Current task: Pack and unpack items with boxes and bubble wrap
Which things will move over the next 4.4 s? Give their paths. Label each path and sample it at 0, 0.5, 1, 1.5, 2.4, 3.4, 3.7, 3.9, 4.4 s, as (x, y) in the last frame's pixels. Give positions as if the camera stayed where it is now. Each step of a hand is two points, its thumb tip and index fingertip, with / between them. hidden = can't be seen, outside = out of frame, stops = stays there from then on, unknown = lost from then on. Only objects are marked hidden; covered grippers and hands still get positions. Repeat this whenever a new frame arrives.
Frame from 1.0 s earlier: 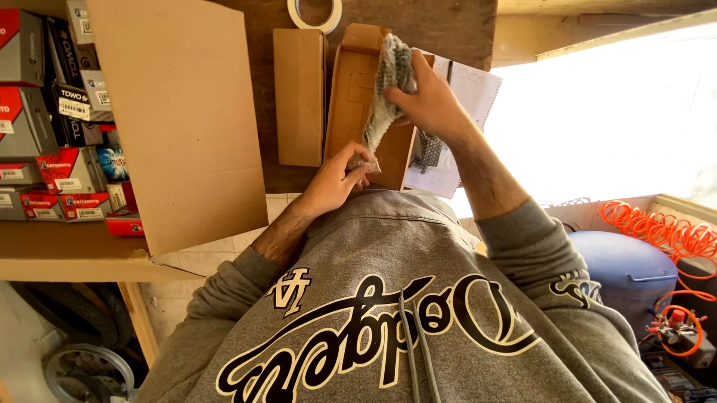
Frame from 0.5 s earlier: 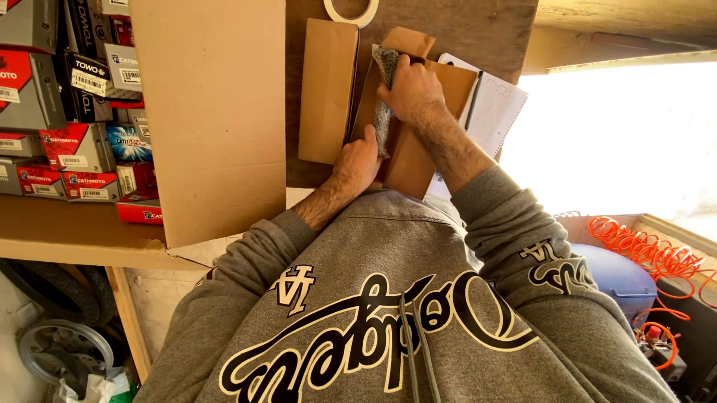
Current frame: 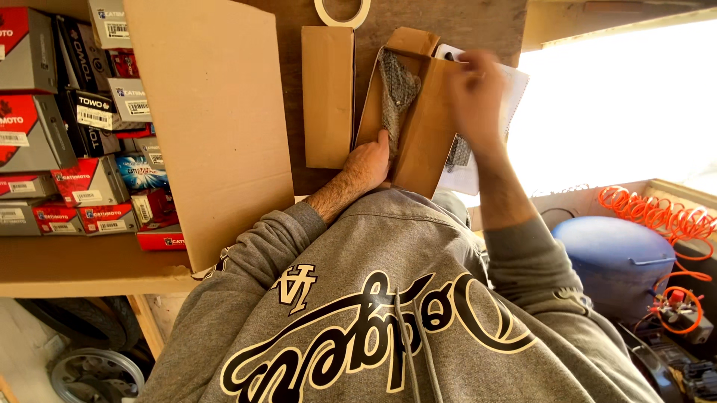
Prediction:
bubble-wrapped lever with black tip: (458, 151) (457, 143) (527, 120) (446, 153) (383, 117) stops
left hand: (381, 160)/(382, 144) (402, 183)/(391, 136) (392, 189)/(398, 139) (406, 153)/(381, 105) (371, 64)/(376, 68) (375, 88)/(375, 77) (382, 87)/(377, 67) (376, 91)/(381, 62) (388, 98)/(390, 85)
right hand: (461, 70)/(455, 60) (441, 155)/(458, 125) (521, 153)/(524, 124) (465, 207)/(451, 161) (368, 178)/(398, 130) (370, 170)/(388, 122) (370, 163)/(386, 136) (387, 163)/(390, 129) (367, 166)/(397, 117)

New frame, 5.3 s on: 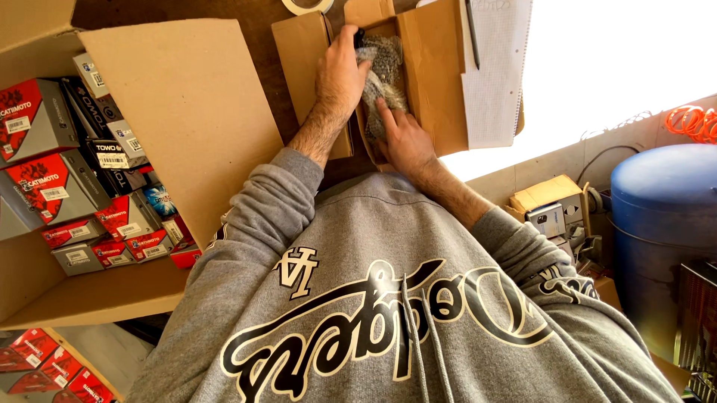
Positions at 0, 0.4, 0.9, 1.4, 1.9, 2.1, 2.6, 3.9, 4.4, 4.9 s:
small cardboard box with hinged lid: (398, 85) (398, 85) (398, 85) (386, 87) (380, 94) (381, 96) (393, 95) (380, 97) stops
bubble-wrapped lever with black tip: (374, 95) (372, 101) (376, 100) (382, 105) (384, 119) (384, 119) (384, 119) hidden hidden hidden
left hand: (371, 61)/(356, 30) (358, 72)/(356, 72) (373, 114)/(359, 85) (377, 108)/(360, 69) (365, 114)/(367, 77) (384, 110)/(388, 67) (399, 70)/(382, 46) (370, 136)/(360, 102) (365, 133)/(359, 103) (368, 137)/(364, 99)
right hand: (378, 142)/(380, 98) (383, 142)/(384, 103) (394, 137)/(395, 106) (411, 146)/(426, 106) (395, 188)/(407, 115) (402, 173)/(422, 146) (424, 160)/(428, 136) (389, 139)/(383, 101) (361, 64)/(340, 41) (351, 53)/(348, 45)

